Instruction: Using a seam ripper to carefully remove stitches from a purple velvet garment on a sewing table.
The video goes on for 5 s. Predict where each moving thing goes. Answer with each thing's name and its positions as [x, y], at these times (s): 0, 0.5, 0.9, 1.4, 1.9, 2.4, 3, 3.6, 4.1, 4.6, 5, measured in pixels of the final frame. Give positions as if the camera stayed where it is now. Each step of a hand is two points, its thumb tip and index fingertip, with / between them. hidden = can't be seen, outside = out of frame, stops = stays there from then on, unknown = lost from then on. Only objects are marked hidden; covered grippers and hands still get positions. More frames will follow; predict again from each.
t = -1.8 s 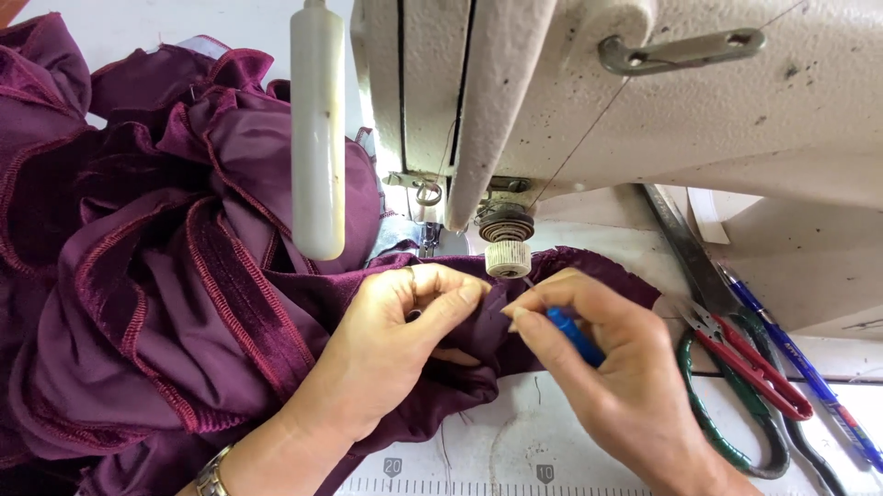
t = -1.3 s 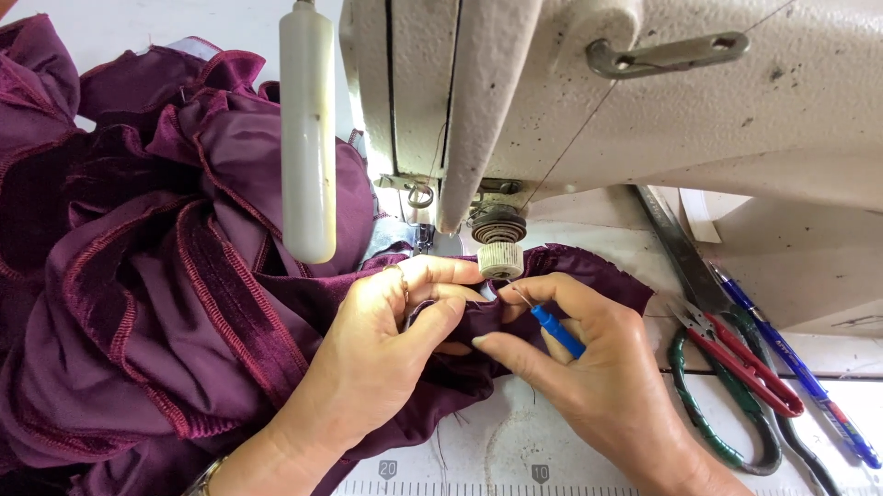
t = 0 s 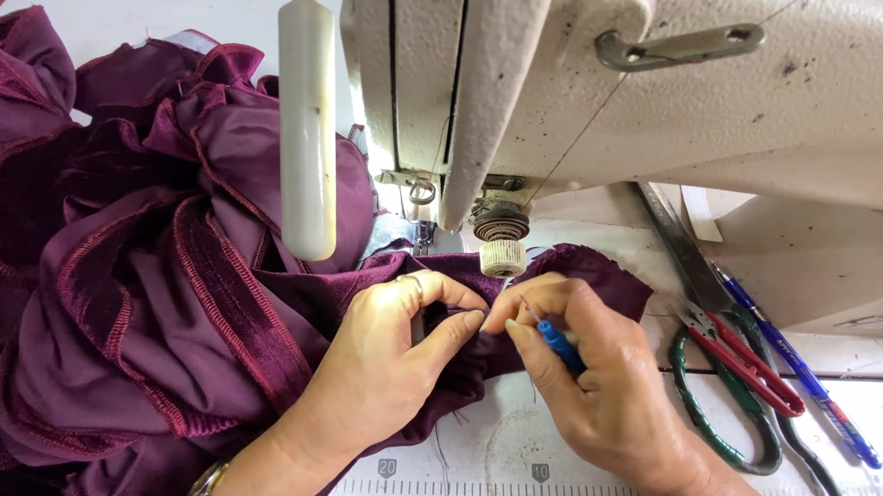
blue seam ripper: [555, 340] [575, 312] [578, 310] [568, 361] [564, 361] [561, 347] [558, 332] [589, 320] [603, 296] [581, 305] [575, 298]
left hand: [476, 311]/[485, 314] [511, 351]/[479, 315] [441, 298]/[447, 312] [448, 300]/[446, 327] [451, 302]/[451, 325] [455, 304]/[457, 333] [466, 309]/[462, 338] [472, 312]/[464, 345] [468, 312]/[467, 355] [498, 322]/[508, 310] [488, 307]/[498, 325]
right hand: [521, 329]/[520, 329] [538, 309]/[518, 261] [542, 307]/[534, 273] [514, 338]/[496, 298] [510, 343]/[493, 301] [585, 283]/[558, 256] [510, 330]/[516, 343] [518, 320]/[533, 329] [553, 290]/[565, 315] [533, 300]/[547, 325] [529, 294]/[542, 320]

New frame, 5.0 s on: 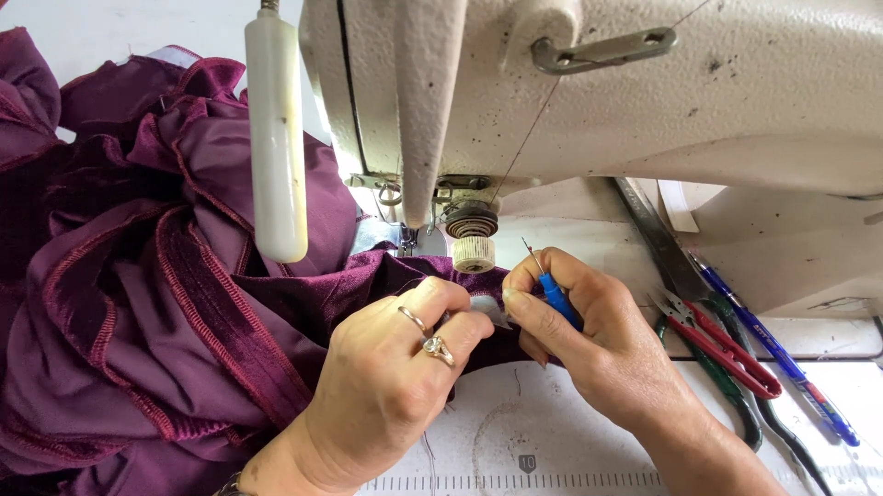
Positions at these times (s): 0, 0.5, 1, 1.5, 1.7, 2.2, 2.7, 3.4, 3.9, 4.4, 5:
blue seam ripper: [555, 296] [560, 294] [555, 360] [548, 365] [545, 365] [543, 365] [542, 367] [540, 367] [539, 367] [542, 369] [535, 362]
left hand: [469, 308]/[478, 326] [439, 302]/[451, 307] [443, 305]/[438, 331] [445, 305]/[435, 333] [444, 306]/[435, 333] [443, 303]/[433, 336] [447, 310]/[434, 339] [441, 303]/[429, 341] [444, 312]/[431, 340] [450, 311]/[432, 342] [458, 314]/[445, 345]
right hand: [510, 294]/[524, 319] [528, 281]/[507, 318] [499, 327]/[483, 323] [490, 337]/[481, 325] [489, 342]/[478, 325] [487, 342]/[480, 326] [486, 343]/[478, 327] [483, 344]/[479, 331] [485, 344]/[471, 306] [487, 338]/[471, 307] [490, 334]/[457, 302]

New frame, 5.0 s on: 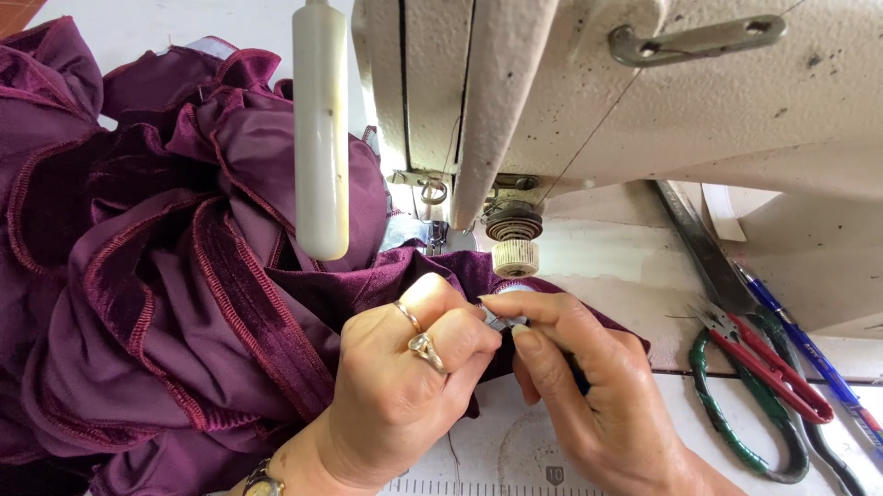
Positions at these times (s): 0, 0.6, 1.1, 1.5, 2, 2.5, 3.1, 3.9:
blue seam ripper: [575, 369] [583, 347] [590, 330] [608, 325] [579, 334] [604, 329] [620, 306] [585, 349]
left hand: [497, 315]/[483, 346] [506, 316]/[501, 339] [484, 318]/[484, 298] [485, 311]/[486, 293] [488, 310]/[483, 300] [487, 319]/[484, 327] [479, 303]/[479, 297] [474, 287]/[481, 324]
right hand: [528, 337]/[494, 303] [525, 312]/[520, 330] [501, 379]/[536, 334] [539, 323]/[552, 338] [501, 354]/[513, 297] [543, 324]/[558, 328] [537, 329]/[570, 292] [533, 324]/[506, 294]

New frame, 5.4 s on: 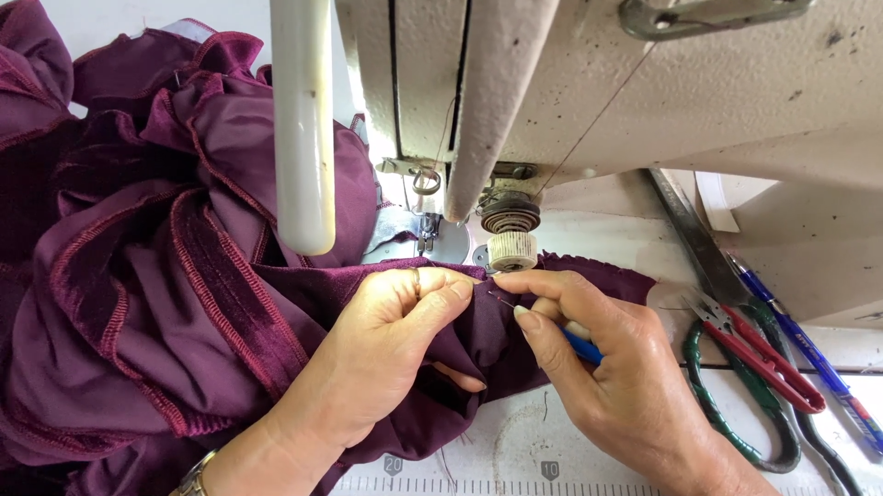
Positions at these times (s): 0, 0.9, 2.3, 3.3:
blue seam ripper: [577, 343] [572, 312] [592, 334] [574, 341]
left hand: [474, 282]/[462, 331] [491, 299]/[468, 351] [498, 303]/[487, 300] [471, 270]/[475, 307]
right hand: [524, 319]/[498, 286] [528, 306]/[537, 312] [541, 302]/[512, 276] [522, 311]/[502, 283]

